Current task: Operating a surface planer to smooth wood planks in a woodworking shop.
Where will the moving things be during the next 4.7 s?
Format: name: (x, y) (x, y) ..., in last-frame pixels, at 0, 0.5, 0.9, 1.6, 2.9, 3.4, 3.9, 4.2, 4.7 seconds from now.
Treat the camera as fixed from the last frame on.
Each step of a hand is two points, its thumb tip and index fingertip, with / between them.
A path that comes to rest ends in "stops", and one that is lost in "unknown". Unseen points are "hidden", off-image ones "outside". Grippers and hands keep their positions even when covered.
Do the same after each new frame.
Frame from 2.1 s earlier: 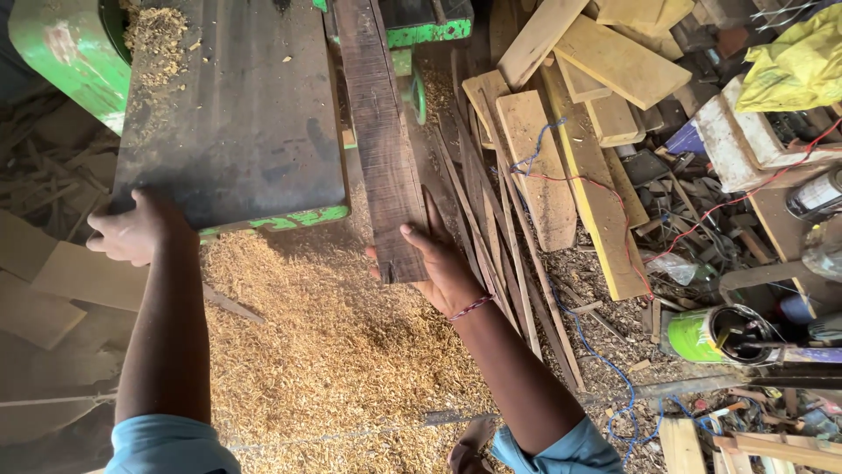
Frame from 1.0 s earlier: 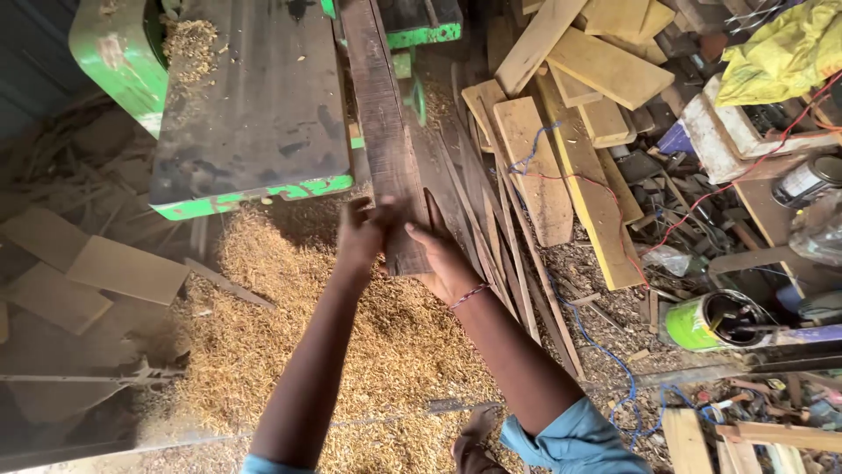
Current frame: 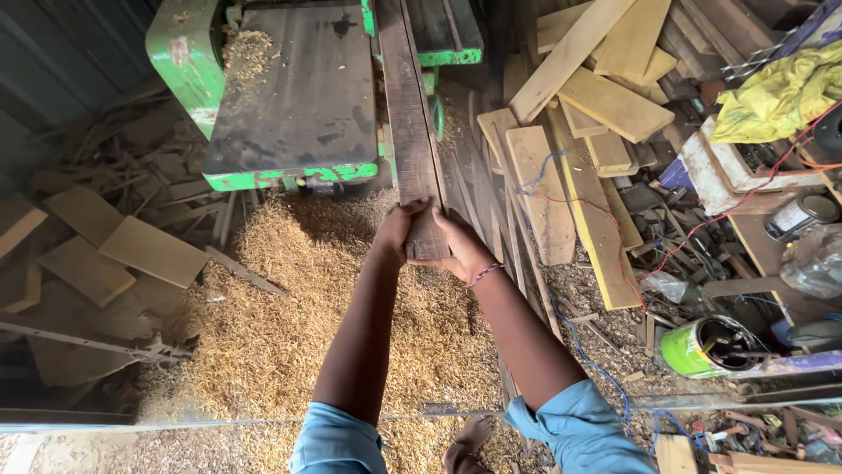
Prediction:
dark brown wooden plank: (407, 112) (409, 115) (407, 115) (399, 123) (395, 145) (398, 167) (415, 242) (448, 323) (430, 390)
thin wooden offcut strip: (429, 118) (431, 113) (427, 114) (419, 118) (418, 132) (419, 150) (440, 219) (496, 304) (495, 348)
left hand: (426, 199)/(431, 202) (426, 201)/(428, 203) (424, 204)/(426, 210) (418, 210)/(420, 213) (417, 235)/(418, 236) (420, 255)/(418, 255) (441, 332)/(431, 328) (477, 441)/(461, 423) outside
right hand: (435, 207)/(422, 210) (442, 209)/(454, 200) (445, 211)/(455, 202) (443, 216)/(450, 207) (448, 239)/(453, 230) (455, 260)/(461, 249) (482, 331)/(485, 314) (542, 451)/(525, 431) outside

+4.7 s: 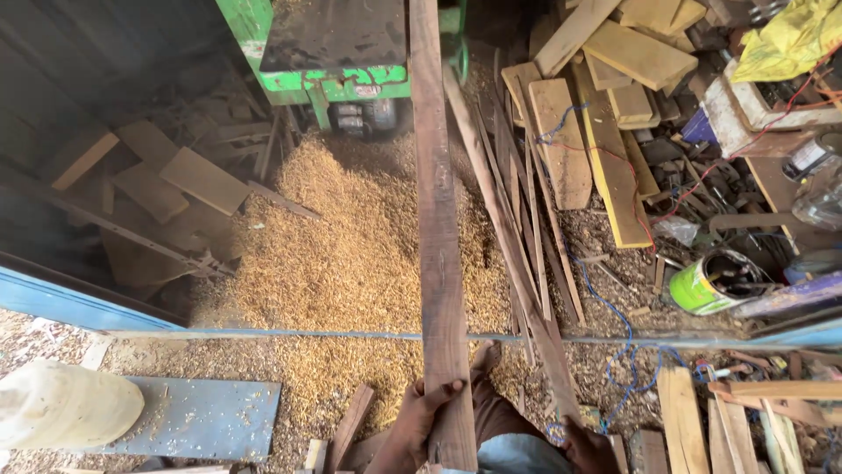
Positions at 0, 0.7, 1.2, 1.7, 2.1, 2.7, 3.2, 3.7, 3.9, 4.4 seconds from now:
dark brown wooden plank: (437, 217) (429, 191) (517, 209) (552, 367) (508, 473) outside outside outside stops
thin wooden offcut strip: (510, 250) (548, 170) (629, 167) hidden hidden hidden hidden hidden hidden hidden
left hand: (460, 383)/(459, 385) (440, 370)/(436, 369) (496, 415)/(471, 400) outside outside outside outside (433, 461)/(436, 471) (482, 471)/outside (520, 467)/(528, 461)
right hand: (564, 418)/(566, 441) (568, 250)/(601, 252) (552, 178)/(509, 201) (541, 325)/(530, 359) (478, 465)/outside outside (481, 308)/(487, 306) (437, 325)/(435, 322) (413, 319)/(410, 314) (383, 344)/(374, 339)

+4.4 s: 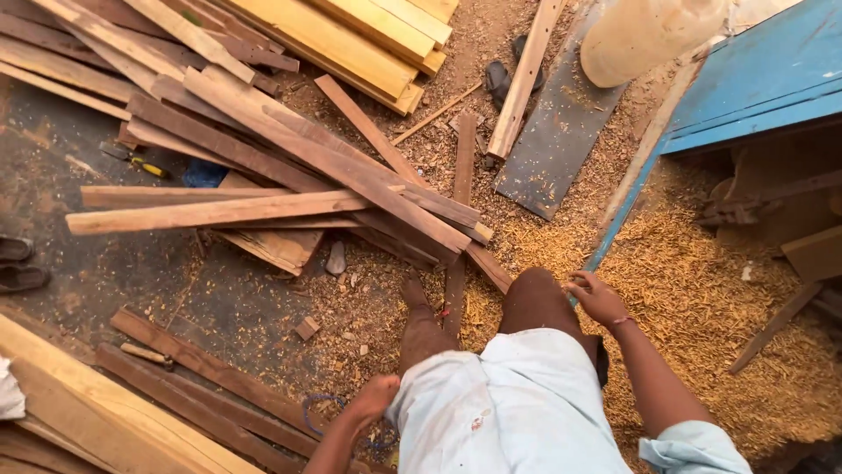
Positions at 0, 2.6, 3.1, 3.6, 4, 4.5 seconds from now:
left hand: (402, 386)/(404, 396) (439, 339)/(408, 342) (406, 320)/(373, 324) (406, 229)/(389, 225) (393, 145)/(364, 151) (395, 77)/(364, 78)
right hand: (566, 289)/(571, 277) (446, 234)/(443, 238) (550, 160)/(550, 159) (580, 147)/(583, 147) (546, 98)/(551, 103) (469, 39)/(475, 56)

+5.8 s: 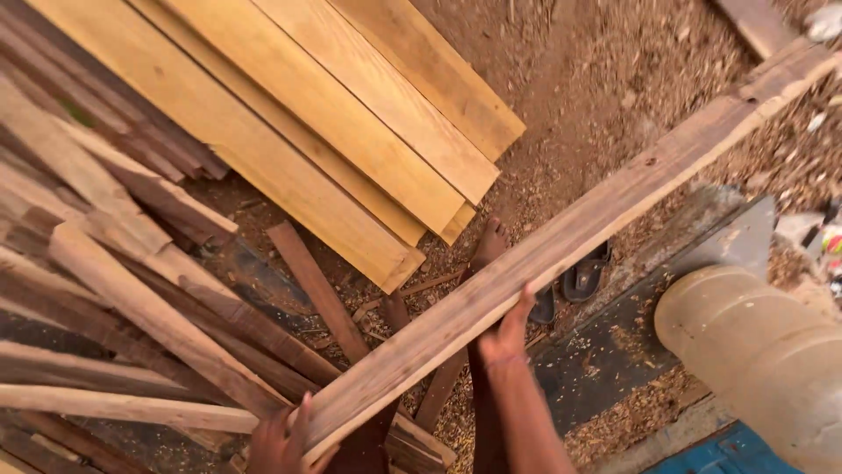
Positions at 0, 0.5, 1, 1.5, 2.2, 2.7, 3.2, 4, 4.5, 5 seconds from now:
wooden plank with round holes: (566, 237) (342, 213) outside outside outside outside outside outside hidden hidden
wooden plank with slots: (572, 252) (357, 237) outside outside outside outside outside (373, 44) (515, 60) (335, 59)
left hand: (328, 448)/(310, 390) outside/(226, 456) (272, 370)/(220, 341) (314, 361)/(257, 348) (181, 330)/(119, 327) (175, 139)/(113, 84) (237, 219)/(197, 187) (167, 239)/(187, 219) outside/(93, 241) (6, 294)/(127, 292)
right hand: (529, 282)/(497, 273) (391, 287)/(406, 256) (410, 238)/(428, 230) (491, 220)/(494, 216) (562, 194)/(574, 181) (401, 307)/(418, 282) (308, 231)/(332, 209) (415, 252)/(421, 234) (579, 279)/(552, 267) (339, 275)/(365, 269)

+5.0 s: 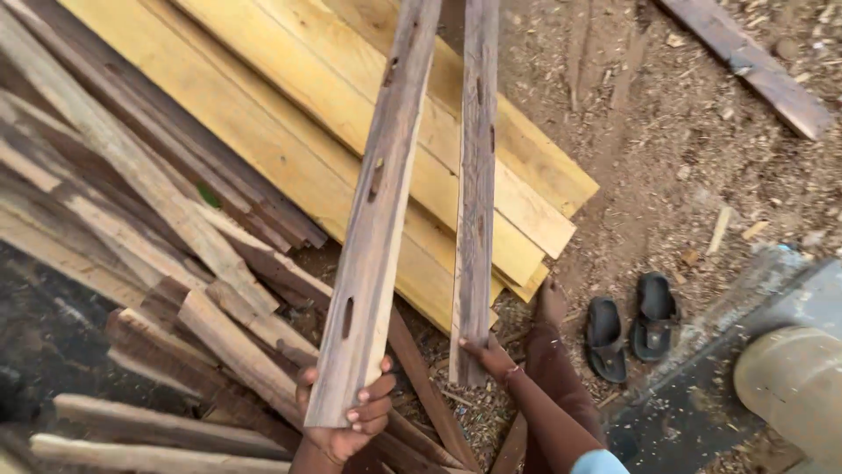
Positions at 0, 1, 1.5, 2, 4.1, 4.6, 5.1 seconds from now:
wooden plank with round holes: (383, 178) (438, 254) (702, 329) outside outside outside outside
wooden plank with slots: (478, 171) (547, 93) (547, 93) (547, 93) hidden hidden hidden
right hand: (465, 339)/(478, 332) (416, 287)/(409, 274) (570, 319)/(547, 294) outside/(782, 458) outside outside outside

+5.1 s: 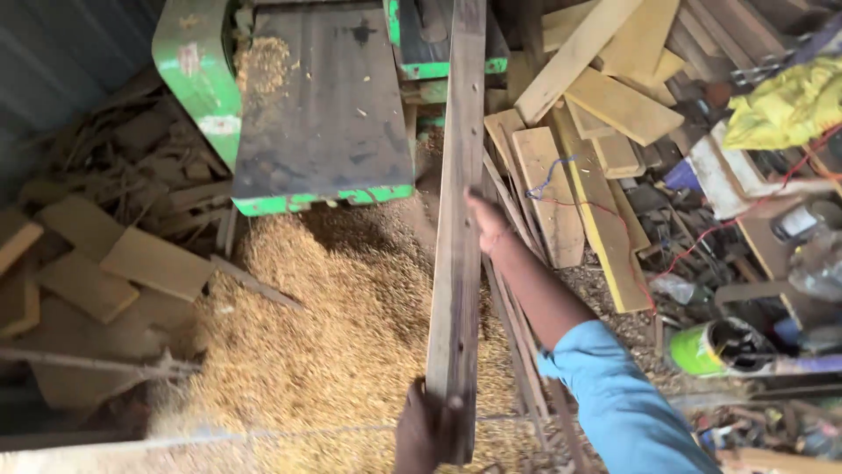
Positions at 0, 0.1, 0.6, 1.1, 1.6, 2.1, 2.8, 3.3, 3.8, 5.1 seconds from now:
wooden plank with round holes: (459, 198) (463, 187) (474, 71) (455, 69) stops
left hand: (464, 404)/(414, 380) (451, 369)/(426, 348) (445, 182)/(435, 180) (437, 382)/(420, 380) (368, 457)/(350, 458) (326, 331)/(305, 320) (207, 56)/(166, 70) (224, 66)/(221, 88) (228, 65)/(223, 84) (228, 78)/(219, 100)
right hand: (461, 196)/(457, 198) (503, 180)/(491, 182) (589, 434)/(575, 436) unknown

